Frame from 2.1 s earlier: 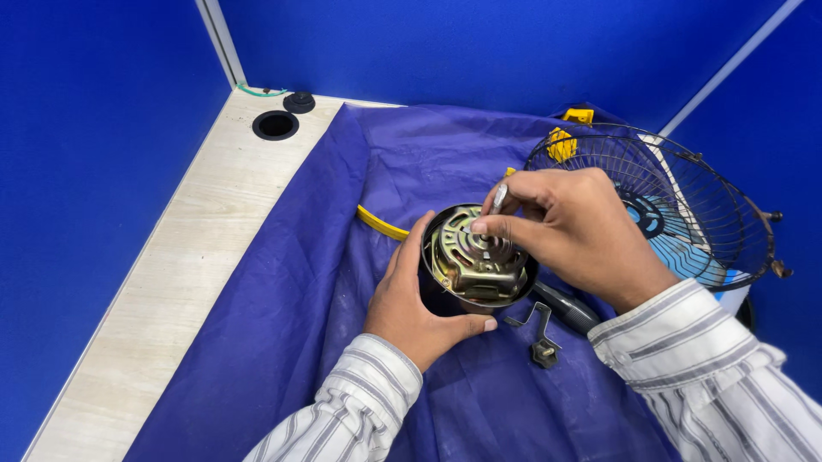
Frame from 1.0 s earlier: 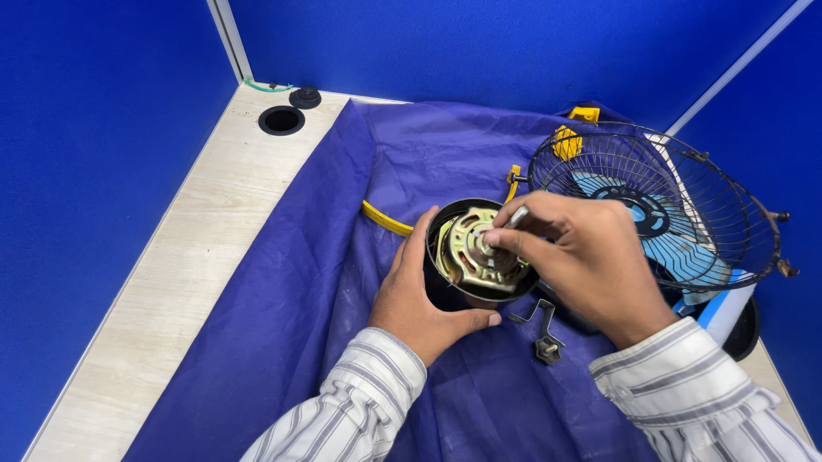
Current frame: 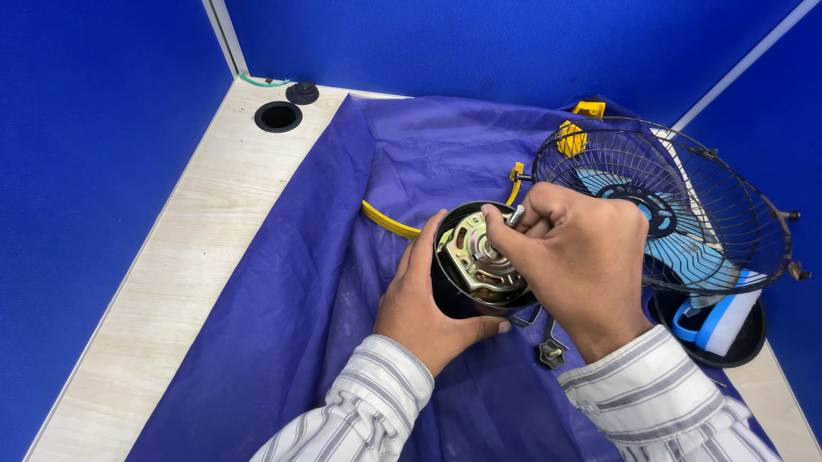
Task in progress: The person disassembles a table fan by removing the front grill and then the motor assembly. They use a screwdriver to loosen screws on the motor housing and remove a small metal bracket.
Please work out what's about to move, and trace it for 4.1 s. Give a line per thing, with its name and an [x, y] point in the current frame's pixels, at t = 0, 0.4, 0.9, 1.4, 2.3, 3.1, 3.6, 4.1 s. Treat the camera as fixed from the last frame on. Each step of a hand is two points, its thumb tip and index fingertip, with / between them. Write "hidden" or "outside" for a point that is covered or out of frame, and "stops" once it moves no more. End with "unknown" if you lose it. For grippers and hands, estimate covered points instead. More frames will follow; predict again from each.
brass-colored fan motor: [482, 257] [484, 262] [506, 258] [519, 268] [520, 258] [443, 200] [423, 258] [465, 355]
black cup-shaped motor housing: [475, 272] [481, 264] [517, 259] [517, 259] [517, 259] [488, 254] [485, 227] [485, 227]
black threaded knob: [550, 353] [550, 353] [550, 353] [550, 353] [562, 338] [573, 352] [583, 364] [579, 346]
left hand: [508, 329]/[439, 211] [509, 330]/[436, 213] [484, 312]/[414, 212] [548, 254]/[535, 227] [533, 226]/[537, 217] [355, 151]/[365, 139] [345, 239]/[358, 226] [422, 353]/[446, 343]
right hand: [489, 213]/[521, 234] [483, 236]/[517, 243] [623, 234]/[639, 227] [698, 263]/[673, 290] [561, 347]/[570, 322] [469, 299]/[518, 212] [556, 284]/[554, 231] [595, 333]/[599, 315]

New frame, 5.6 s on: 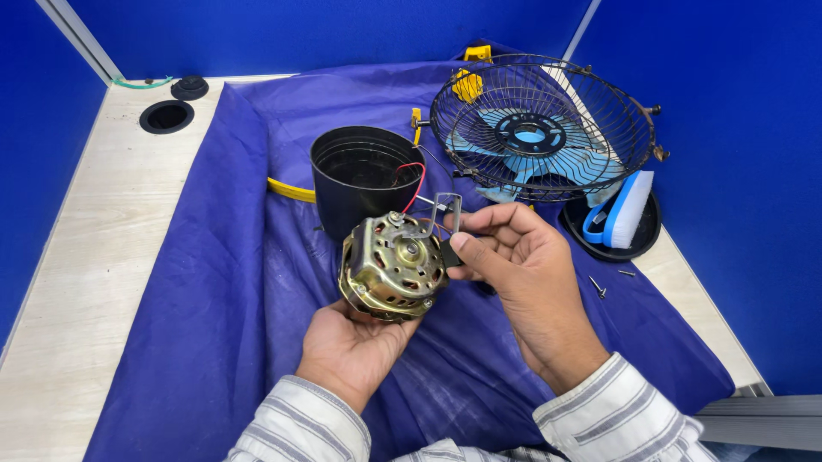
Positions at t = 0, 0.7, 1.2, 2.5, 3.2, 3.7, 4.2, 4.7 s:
brass-colored fan motor: [392, 267] [400, 271] [409, 279] [355, 303] [345, 290] [350, 294] stops
black-handled screwdriver: [439, 207] [439, 207] [439, 207] [457, 223] [500, 154] [500, 136] [512, 143] [517, 150]
bent metal bracket: [446, 213] [463, 226] [455, 226] [449, 250] stops
small metal screw: [394, 218] [411, 226] hidden [351, 258] [333, 241] [345, 246] [358, 247] [360, 240]
left hand: [363, 292]/[392, 261] [362, 299]/[392, 277] [368, 301]/[396, 278] [292, 260]/[350, 252] [283, 261]/[342, 249] [287, 264]/[334, 251] [296, 262]/[341, 255] [297, 257]/[342, 250]
right hand: [460, 240]/[465, 222] [433, 234]/[454, 226] [435, 238]/[438, 230] [471, 237]/[463, 217] [524, 179]/[535, 143] [549, 107]/[576, 33] [565, 126]/[610, 32] [570, 140]/[666, 31]

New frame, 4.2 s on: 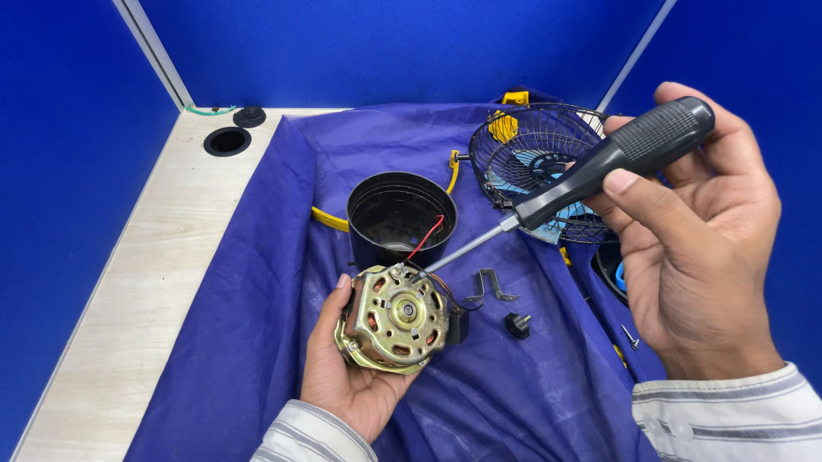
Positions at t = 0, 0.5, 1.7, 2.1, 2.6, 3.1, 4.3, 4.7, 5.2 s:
black-handled screwdriver: [569, 190] [575, 198] [582, 204] [582, 205] [577, 187] [583, 191] [567, 183] stops
small metal screw: [399, 271] [402, 264] [408, 265] [408, 265] [416, 267] [423, 267] stops
left hand: [342, 281]/[382, 276] [343, 276]/[383, 272] [351, 273]/[388, 272] [350, 274]/[389, 272] [355, 275]/[390, 276] [362, 273]/[395, 278] stops
right hand: [620, 177]/[670, 91] [626, 190]/[727, 95] [629, 199]/[739, 106] [629, 204]/[737, 110] [626, 145]/[692, 79] [627, 162]/[678, 58] [642, 117]/[655, 59] [644, 111]/[643, 69] [657, 122]/[702, 76]

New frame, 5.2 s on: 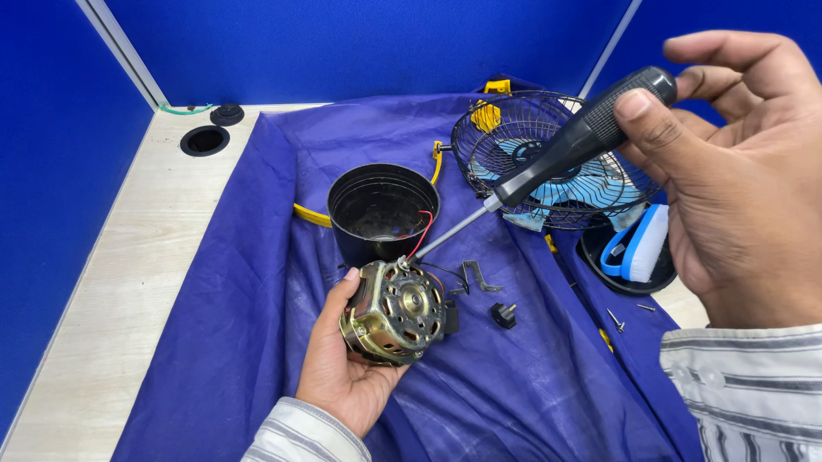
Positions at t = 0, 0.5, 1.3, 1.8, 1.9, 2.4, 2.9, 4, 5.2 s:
brass-colored fan motor: [396, 312] [399, 313] [396, 314] [406, 315] [407, 315] [401, 317] [393, 318] [392, 315] [376, 319]
black-handled screwdriver: [539, 171] [499, 175] [645, 198] [538, 250] [535, 250] [516, 256] [508, 280] stops
bent metal bracket: [473, 275] [473, 275] [473, 275] [473, 275] [473, 275] [473, 275] [477, 277] [443, 289] [413, 297]
left hand: [351, 273]/[384, 278] [357, 276]/[386, 280] [353, 276]/[382, 280] [365, 276]/[389, 278] [367, 277]/[389, 279] [359, 276]/[383, 280] [347, 282]/[375, 283] [347, 277]/[378, 279] [324, 287]/[364, 279]
right hand: [630, 109]/[671, 61] [560, 97]/[559, 113] [749, 197]/[744, 180] [570, 278]/[594, 261] [560, 279]/[585, 261] [510, 283]/[512, 264] [478, 279]/[472, 261] [442, 296]/[441, 282] [387, 300]/[388, 284]

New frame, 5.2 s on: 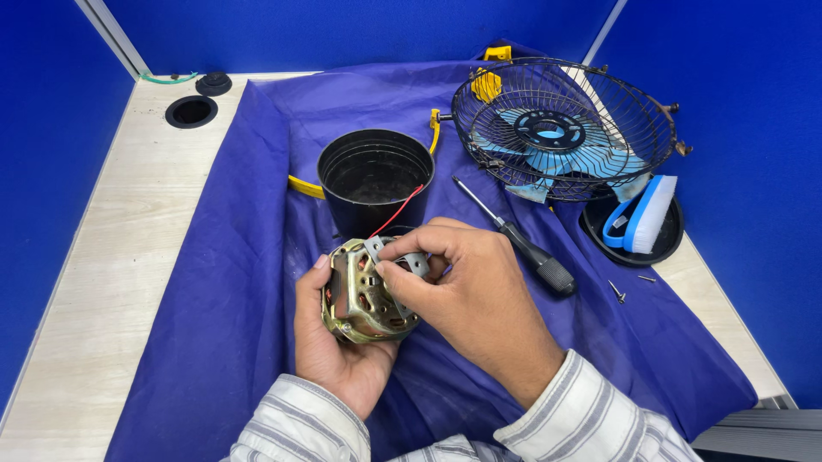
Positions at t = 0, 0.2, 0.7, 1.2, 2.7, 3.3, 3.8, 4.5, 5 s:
brass-colored fan motor: [372, 290] [373, 283] [369, 281] [363, 277] [323, 287] [339, 285] [337, 284] [338, 287] [340, 290]
bent metal bracket: [408, 263] [396, 262] [369, 270] [362, 261] [301, 280] [313, 245] [319, 251] [304, 257] [311, 259]
left hand: [318, 258]/[360, 250] [316, 255]/[373, 242] [309, 259]/[372, 243] [307, 257]/[362, 240] [343, 307]/[308, 230] [344, 309]/[310, 230] [342, 307]/[306, 233] [309, 277]/[304, 230] [279, 254]/[310, 233]
right hand: [383, 270]/[384, 253] [373, 269]/[375, 252] [340, 334]/[358, 259] [339, 335]/[353, 237] [328, 331]/[280, 247] [329, 266]/[322, 209] [338, 275]/[334, 226] [321, 280]/[315, 233] [322, 283]/[312, 240]

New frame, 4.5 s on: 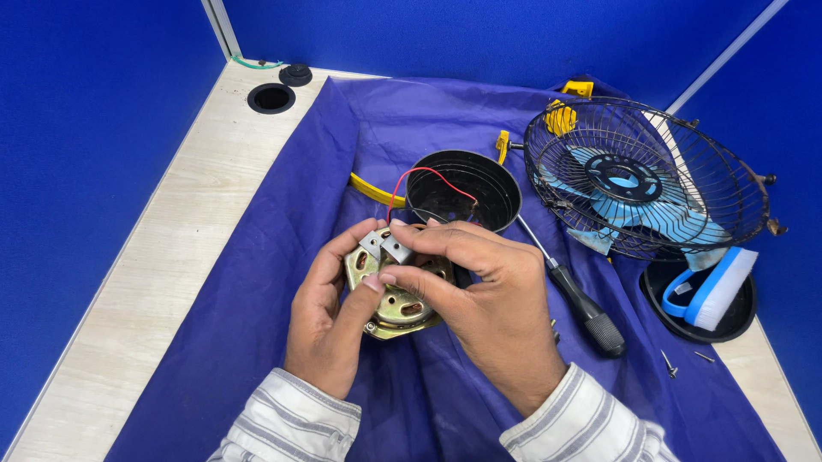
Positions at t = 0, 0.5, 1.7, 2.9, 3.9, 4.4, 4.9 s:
left hand: [374, 269]/[376, 224] [349, 242]/[379, 228] [353, 235]/[372, 239] stops
right hand: [392, 275]/[395, 230] [391, 279]/[391, 235] [391, 280]/[394, 235] [524, 315]/[530, 309] [376, 233]/[365, 220] [385, 245]/[365, 236] [388, 245]/[382, 232]

